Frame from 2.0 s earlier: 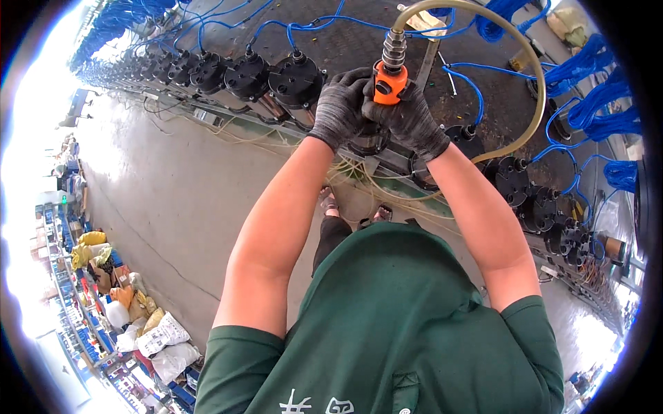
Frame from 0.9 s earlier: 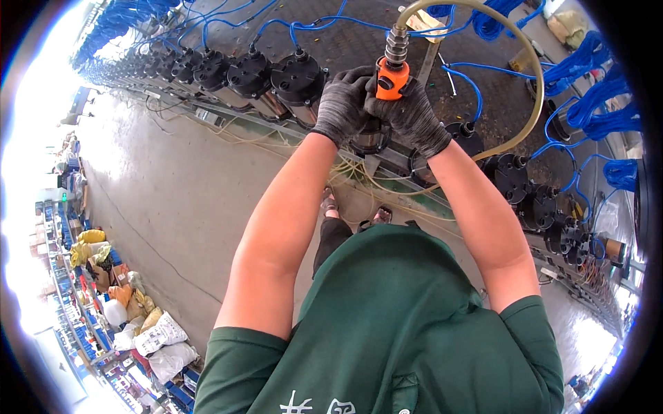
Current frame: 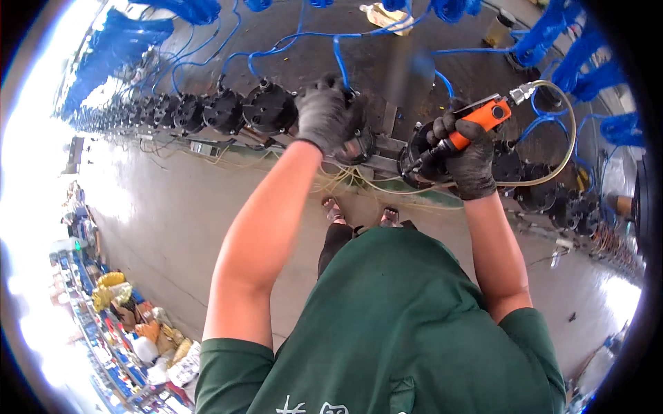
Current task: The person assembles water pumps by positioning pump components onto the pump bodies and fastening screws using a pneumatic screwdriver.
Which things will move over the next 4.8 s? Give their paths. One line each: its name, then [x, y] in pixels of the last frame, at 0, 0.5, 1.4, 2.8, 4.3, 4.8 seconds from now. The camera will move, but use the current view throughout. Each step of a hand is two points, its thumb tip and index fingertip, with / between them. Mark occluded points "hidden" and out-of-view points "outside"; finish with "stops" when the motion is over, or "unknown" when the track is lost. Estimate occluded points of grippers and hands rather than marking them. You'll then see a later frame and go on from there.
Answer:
black and steel water pump: [345, 126] [332, 102] [339, 110] [352, 121] [372, 111] [355, 123]
left hand: [360, 100]/[346, 82] [321, 53]/[320, 55] [329, 76]/[333, 67] [364, 79]/[366, 81] [385, 68]/[384, 69] [370, 91]/[370, 92]
right hand: [463, 127]/[451, 102] [458, 133]/[448, 111] [453, 134]/[443, 110] [469, 130]/[457, 110] [478, 128]/[467, 110] [480, 127]/[474, 110]

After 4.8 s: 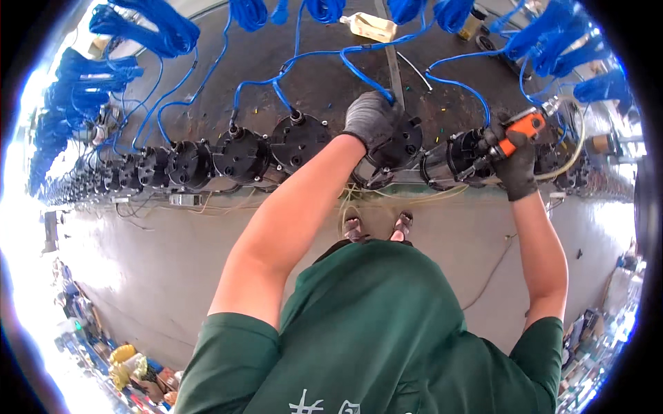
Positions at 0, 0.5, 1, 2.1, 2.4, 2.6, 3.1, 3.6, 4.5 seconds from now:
orange pneumatic screwdriver: [514, 137] [451, 115] [375, 94] [402, 96] [399, 95] [400, 94] [390, 89] [398, 77] [410, 85]
black and steel water pump: [392, 145] [389, 151] [383, 148] [395, 148] [394, 148] [396, 148] [394, 146] [379, 171] [379, 171]
left hand: [399, 109]/[394, 109] [386, 149]/[368, 128] [391, 154]/[374, 135] [409, 156]/[392, 139] [407, 155]/[387, 139] [409, 156]/[389, 138] [405, 157]/[385, 139] [407, 93]/[380, 37] [412, 106]/[408, 57]
right hand: [514, 135]/[502, 118] [411, 125]/[403, 78] [344, 119]/[348, 90] [377, 112]/[380, 92] [371, 116]/[375, 93] [371, 115]/[375, 94] [365, 114]/[368, 93] [386, 90]/[369, 79] [407, 85]/[386, 74]

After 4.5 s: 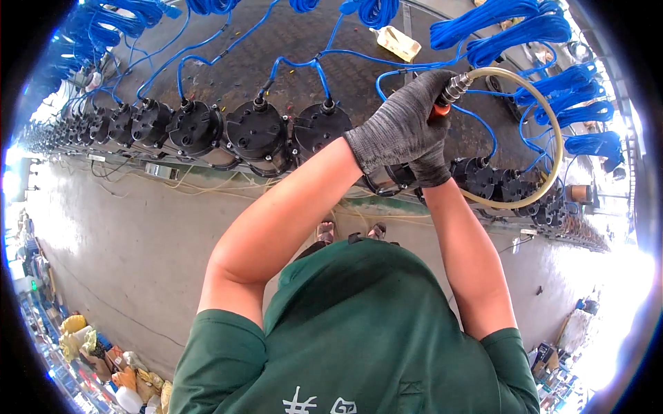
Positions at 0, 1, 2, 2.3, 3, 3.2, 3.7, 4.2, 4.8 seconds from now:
orange pneumatic screwdriver: [440, 106] [438, 102] [410, 112] [424, 121] [389, 113] [383, 110] [382, 105] [396, 112] [493, 160]
black and steel water pump: [392, 174] [392, 174] [375, 169] [379, 176] [367, 171] [363, 168] [371, 166] [374, 168] [410, 161]
left hand: [445, 125]/[455, 83] [448, 117]/[451, 68] [360, 169]/[366, 162] [366, 172]/[371, 165] [365, 157]/[376, 153] [360, 156]/[371, 154] [376, 170]/[370, 146] [375, 177]/[369, 151] [382, 145]/[396, 152]
right hand: [433, 105]/[415, 91] [402, 112]/[400, 95] [387, 125]/[397, 100] [397, 131]/[406, 107] [374, 128]/[378, 115] [372, 126]/[375, 114] [370, 126]/[371, 108] [372, 124]/[376, 99] [488, 155]/[479, 140]

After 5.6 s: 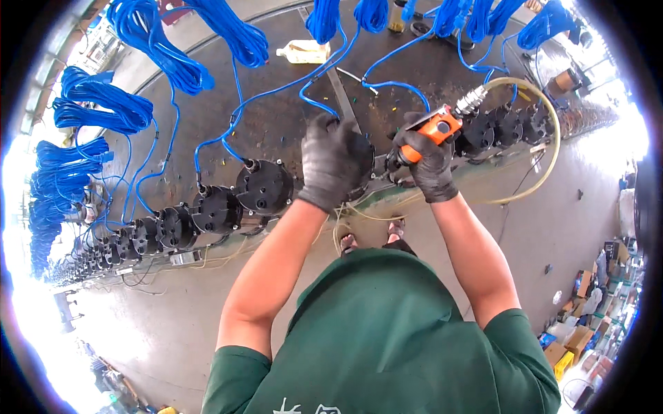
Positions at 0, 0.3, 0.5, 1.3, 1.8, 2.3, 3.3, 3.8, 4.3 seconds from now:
orange pneumatic screwdriver: [430, 135] [400, 132] [388, 151] [378, 141] [357, 139] [363, 124] [510, 120] [515, 109] [518, 111]
black and steel water pump: [352, 162] [350, 167] [347, 172] [334, 164] [335, 192] [333, 179] [353, 167] [332, 179] [326, 177]
left hand: [356, 145]/[351, 120] [345, 140]/[343, 127] [347, 140]/[345, 129] [330, 178]/[321, 161] [338, 171]/[339, 161] [353, 172]/[328, 139] [344, 163]/[336, 136] [317, 170]/[298, 157] [431, 150]/[406, 122]
right hand: [409, 135]/[409, 119] [374, 157]/[374, 125] [367, 178]/[360, 146] [341, 167]/[341, 133] [339, 156]/[334, 144] [348, 131]/[342, 122] [504, 119]/[496, 115] [513, 105]/[506, 103] [518, 106]/[512, 108]

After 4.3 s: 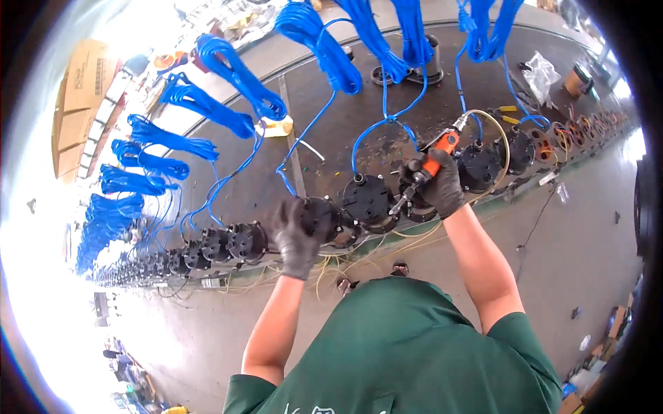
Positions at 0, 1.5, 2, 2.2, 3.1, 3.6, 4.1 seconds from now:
orange pneumatic screwdriver: [434, 159] [379, 197] [327, 204] [332, 211] [266, 190] stops
black and steel water pump: [324, 223] [326, 222] [342, 220] stops
left hand: [319, 223]/[293, 202] [370, 239]/[372, 235] [381, 230]/[381, 227] [382, 232]/[382, 229] [322, 225]/[321, 221] [328, 228]/[327, 221] [327, 229]/[329, 222]
right hand: [431, 153]/[426, 157] [351, 219]/[348, 193] [311, 225]/[310, 202] [316, 232]/[314, 217] [262, 210]/[257, 186] [259, 210]/[260, 188] [262, 208]/[260, 193]

